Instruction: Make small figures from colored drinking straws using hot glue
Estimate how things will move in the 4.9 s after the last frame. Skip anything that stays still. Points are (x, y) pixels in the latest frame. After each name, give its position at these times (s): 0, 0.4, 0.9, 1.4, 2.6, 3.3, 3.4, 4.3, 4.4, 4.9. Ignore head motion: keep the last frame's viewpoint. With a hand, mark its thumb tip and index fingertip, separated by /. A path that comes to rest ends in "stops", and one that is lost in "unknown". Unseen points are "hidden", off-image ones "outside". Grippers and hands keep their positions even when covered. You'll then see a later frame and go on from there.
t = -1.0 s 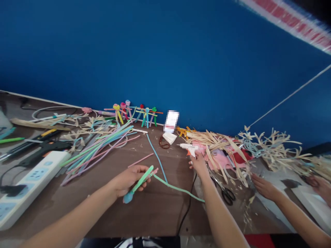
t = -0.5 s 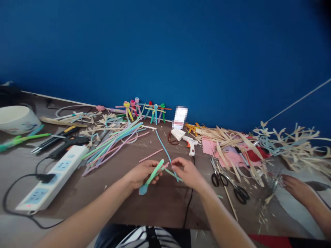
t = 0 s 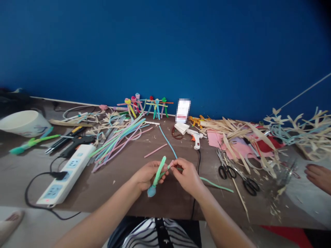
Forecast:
green straw figure with blue head: (158, 174) (160, 177) (161, 181) (161, 180) (168, 186) (168, 187) (168, 186) (154, 174) stops
long pale green straw: (208, 181) (207, 179) (206, 177) (207, 183) (205, 170) (215, 178) (216, 179) (212, 178) (208, 179) (207, 177)
left hand: (170, 169)/(168, 169) (171, 170)/(169, 172) (171, 171)/(169, 172) (170, 169)/(168, 172) (164, 174)/(167, 175) (166, 176)/(169, 175) (165, 175)/(168, 175) (167, 166)/(164, 167) stops
right hand: (173, 168)/(170, 168) (174, 170)/(170, 171) (173, 171)/(171, 172) (174, 174)/(169, 173) (173, 174)/(173, 176) (174, 173)/(172, 174) (174, 173)/(172, 174) (168, 167)/(168, 168) (168, 166)/(167, 167) (170, 164)/(167, 165)

